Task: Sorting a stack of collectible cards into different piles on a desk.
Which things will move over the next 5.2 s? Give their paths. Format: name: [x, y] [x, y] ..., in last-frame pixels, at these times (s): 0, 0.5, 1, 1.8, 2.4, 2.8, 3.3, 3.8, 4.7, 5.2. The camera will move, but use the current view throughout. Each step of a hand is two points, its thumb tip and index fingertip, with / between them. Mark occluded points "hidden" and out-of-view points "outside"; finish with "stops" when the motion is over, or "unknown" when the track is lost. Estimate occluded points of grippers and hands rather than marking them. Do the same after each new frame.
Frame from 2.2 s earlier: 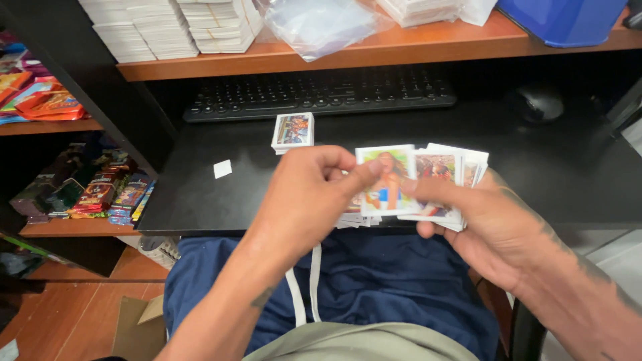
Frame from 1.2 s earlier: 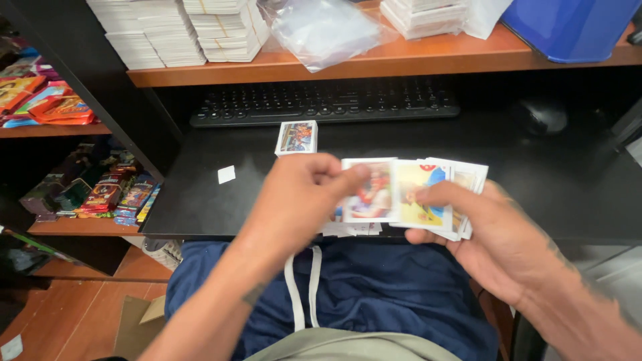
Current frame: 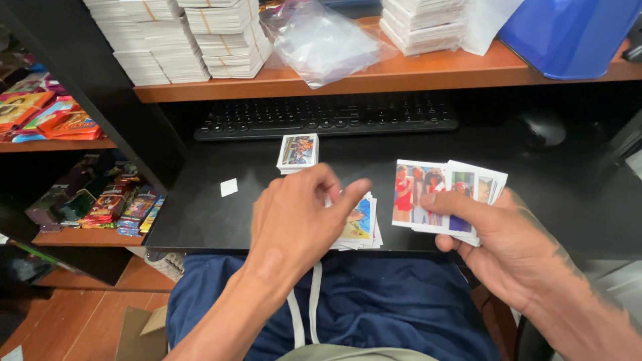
card with people in red outfits: [419, 194] [352, 208] hidden hidden hidden hidden hidden hidden hidden hidden
card with purple-clothed figure: hidden [431, 200] [408, 210] hidden hidden hidden hidden hidden hidden hidden
bright blue picture card: hidden hidden [450, 201] [399, 209] [353, 217] hidden hidden hidden hidden hidden
card with red and yellow group photo: hidden hidden hidden hidden [420, 197] [401, 205] [352, 212] hidden hidden hidden
card with outdoor group photo: hidden hidden hidden hidden hidden hidden [439, 189] [348, 210] hidden hidden
card with orange-clothed figure: hidden hidden hidden hidden hidden hidden hidden [436, 192] [350, 215] hidden
card with tan and red picture: hidden hidden hidden hidden hidden hidden hidden hidden [433, 196] [402, 211]
left hand: [367, 186]/[337, 212] [356, 196]/[331, 220] [395, 191]/[376, 221] [399, 193]/[375, 224] [361, 191]/[335, 211] [396, 196]/[377, 223] [359, 198]/[330, 214] [353, 202]/[319, 222] [345, 206]/[328, 218] [392, 194]/[376, 225]
right hand: [418, 202]/[425, 181] [421, 197]/[408, 191] [405, 211]/[408, 192] [400, 215]/[405, 194] [415, 203]/[425, 185] [404, 208]/[400, 187] [432, 195]/[437, 178] [433, 194]/[437, 206] [430, 196]/[411, 185] [399, 214]/[399, 193]

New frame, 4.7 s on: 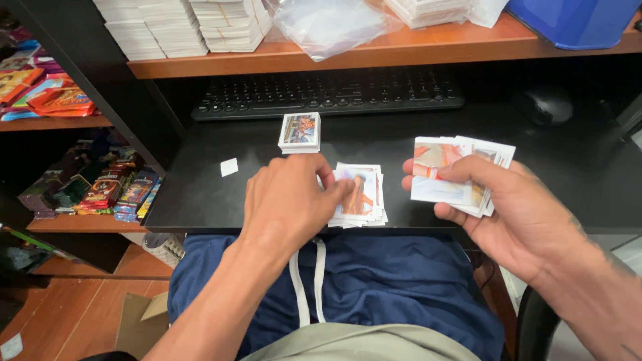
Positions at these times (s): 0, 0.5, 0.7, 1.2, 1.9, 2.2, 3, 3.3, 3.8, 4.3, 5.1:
fanned stack of collectible cards: [462, 174] [451, 184] [451, 183] [447, 183] [461, 175] [464, 178] [469, 180] [470, 172] [454, 184] [460, 175] [461, 176]
card with tan and red picture: [440, 170] [408, 186] [380, 180] [361, 195] hidden hidden hidden hidden hidden hidden hidden
pale blue portrait card: hidden hidden [434, 182] [421, 183] [357, 193] hidden hidden hidden hidden hidden hidden
card with striped-shirt figure: hidden hidden hidden hidden [436, 174] [416, 181] hidden hidden hidden hidden hidden
red and black picture card: hidden hidden hidden hidden hidden [461, 174] [415, 179] [367, 184] hidden hidden hidden
card with long-haired portrait: hidden hidden hidden hidden hidden hidden [469, 180] [458, 170] [418, 185] [362, 194] hidden
white card with group photo: hidden hidden hidden hidden hidden hidden hidden hidden hidden [435, 171] [356, 192]
left hand: [348, 183]/[330, 196] [399, 168]/[381, 200] [374, 166]/[360, 192] [379, 161]/[362, 188] [353, 164]/[332, 186] [407, 163]/[389, 193] [414, 160]/[397, 196] [364, 173]/[343, 194] [411, 162]/[385, 195] [361, 181]/[334, 194] [351, 178]/[328, 187]
right hand: [437, 170]/[416, 160] [404, 189]/[405, 168] [416, 183]/[427, 181] [411, 185]/[415, 170] [422, 175]/[420, 162] [409, 181]/[418, 169] [414, 180]/[411, 160] [449, 166]/[427, 152] [408, 190]/[404, 166] [429, 175]/[434, 158] [432, 177]/[439, 158]

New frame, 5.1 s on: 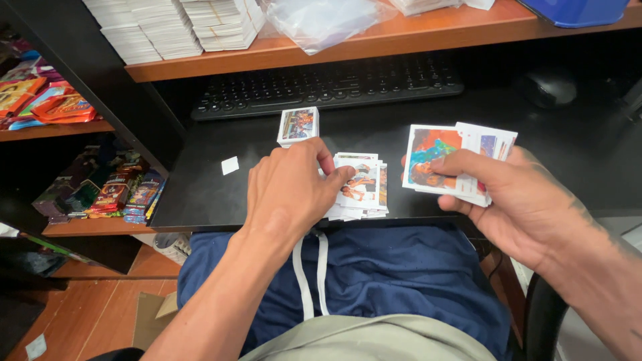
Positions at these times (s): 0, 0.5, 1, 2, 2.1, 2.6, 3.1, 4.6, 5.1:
orange and teal card: [434, 158] [378, 166] [358, 184] hidden hidden hidden hidden hidden hidden
white card with blonde portrait: hidden [439, 170] [426, 163] hidden hidden hidden hidden hidden hidden
card with white-shirted figure: hidden hidden hidden [416, 168] [398, 161] [360, 184] hidden hidden hidden
dark portrait card: hidden hidden hidden hidden [447, 168] [425, 164] [357, 182] hidden hidden
card with curly-haired portrait: hidden hidden hidden hidden hidden hidden hidden [438, 162] [425, 165]
left hand: [350, 170]/[327, 180] [374, 145]/[351, 179] [366, 149]/[343, 176] [421, 148]/[386, 190] [406, 142]/[369, 185] [371, 159]/[341, 186] [357, 167]/[334, 185] [358, 159]/[334, 182] [370, 149]/[349, 178]
right hand: [430, 165]/[437, 146] [416, 168]/[415, 163] [420, 168]/[423, 150] [413, 173]/[423, 151] [417, 171]/[413, 151] [420, 170]/[429, 155] [433, 163]/[424, 158] [431, 160]/[439, 172] [416, 165]/[419, 152]

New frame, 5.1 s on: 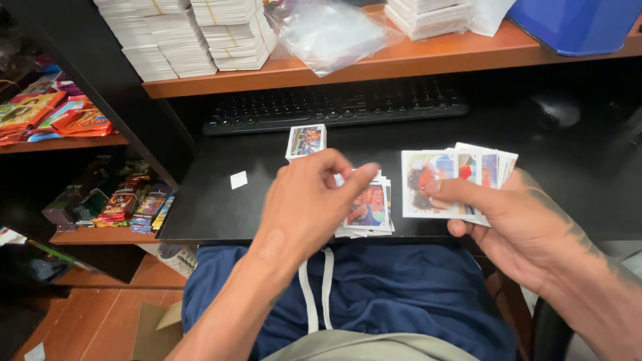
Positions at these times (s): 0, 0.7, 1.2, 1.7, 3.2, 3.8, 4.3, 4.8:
fanned stack of collectible cards: [459, 183] [471, 176] [445, 207] [430, 204] [458, 187] [470, 181] [457, 193] [468, 181]
card with curly-haired portrait: [430, 183] [356, 196] [356, 201] [355, 197] [361, 199] hidden hidden hidden
green and red picture card: hidden [448, 176] [432, 216] [418, 214] [437, 189] [363, 190] hidden hidden
indigo portrait card: hidden hidden hidden hidden hidden [448, 179] [413, 197] [364, 200]
left hand: [377, 167]/[355, 194] [364, 212]/[345, 172] [365, 247]/[348, 201] [362, 240]/[338, 199] [376, 210]/[384, 166] [357, 172]/[338, 198] [411, 168]/[379, 199] [372, 185]/[342, 193]
right hand: [421, 183]/[424, 170] [444, 179]/[442, 166] [423, 208]/[435, 197] [407, 216]/[387, 201] [431, 189]/[430, 177] [442, 175]/[425, 171] [413, 195]/[419, 181] [441, 180]/[443, 176]

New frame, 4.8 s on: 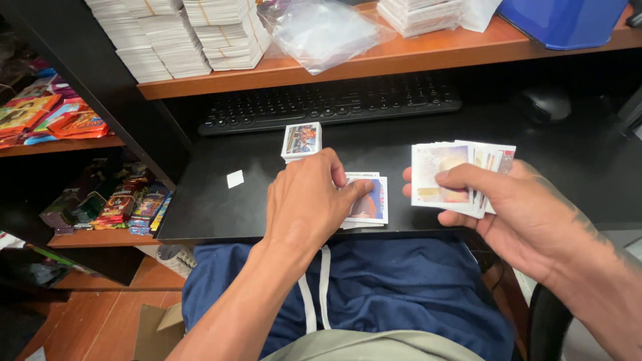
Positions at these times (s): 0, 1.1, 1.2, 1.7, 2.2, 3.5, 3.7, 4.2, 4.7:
card with green and lilac figures: hidden [409, 189] [392, 184] [365, 197] hidden hidden hidden hidden hidden
pale outdoor photo card: hidden hidden [443, 188] [430, 177] [359, 192] hidden hidden hidden hidden
red and orange picture card: hidden hidden hidden hidden hidden [400, 181] [357, 195] hidden hidden
multicolored collage card: hidden hidden hidden hidden hidden hidden [437, 172] [410, 187] [359, 196]
left hand: [367, 183]/[338, 192] [412, 168]/[373, 202] [397, 166]/[354, 200] [377, 169]/[344, 191] [359, 182]/[338, 198] [395, 163]/[364, 196] [353, 181]/[332, 199] [400, 154]/[384, 200] [354, 185]/[326, 207]
right hand: [435, 176]/[437, 172] [407, 194]/[404, 175] [416, 189]/[407, 173] [425, 180]/[426, 165] [439, 170]/[425, 163] [415, 181]/[417, 167] [434, 175]/[437, 163] [405, 193]/[414, 176] [435, 177]/[436, 169]

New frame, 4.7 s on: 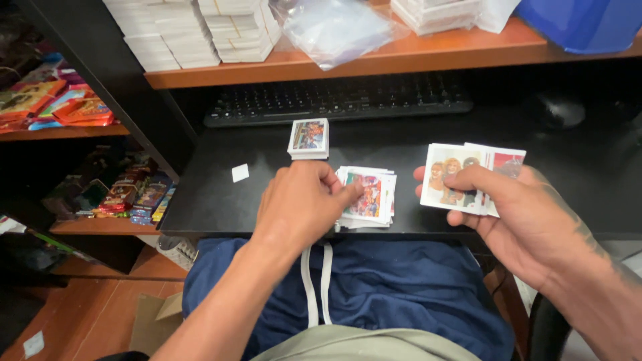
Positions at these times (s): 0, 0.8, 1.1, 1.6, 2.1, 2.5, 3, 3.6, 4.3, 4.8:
card with three portraits: [451, 178] [363, 195] hidden hidden hidden hidden hidden hidden hidden hidden
pink card with red figure: hidden [452, 180] [429, 181] [361, 191] hidden hidden hidden hidden hidden hidden
orange card with group in black: hidden hidden hidden [445, 177] [392, 170] [364, 193] hidden hidden hidden hidden
orange card with two figures: hidden hidden hidden hidden [454, 179] [437, 173] [364, 195] hidden hidden hidden
sky blue photo card: hidden hidden hidden hidden hidden hidden [449, 171] [391, 171] hidden hidden
dark card with figures in white: hidden hidden hidden hidden hidden hidden hidden [443, 176] [372, 181] hidden
pink card with faces: hidden hidden hidden hidden hidden hidden hidden hidden [456, 177] [416, 185]
left hand: [361, 184]/[331, 206] [358, 180]/[340, 193] [398, 164]/[380, 187] [358, 186]/[330, 197] [378, 156]/[360, 184] [380, 164]/[358, 180] [356, 181]/[336, 192] [389, 165]/[367, 193] [374, 170]/[346, 194] [406, 169]/[386, 194]
right hand: [442, 180]/[444, 171] [445, 181]/[433, 177] [423, 186]/[427, 177] [438, 181]/[445, 171] [445, 176]/[432, 168] [436, 180]/[438, 168] [445, 176]/[456, 171] [436, 179]/[451, 173] [440, 173]/[431, 174] [414, 191]/[414, 177]

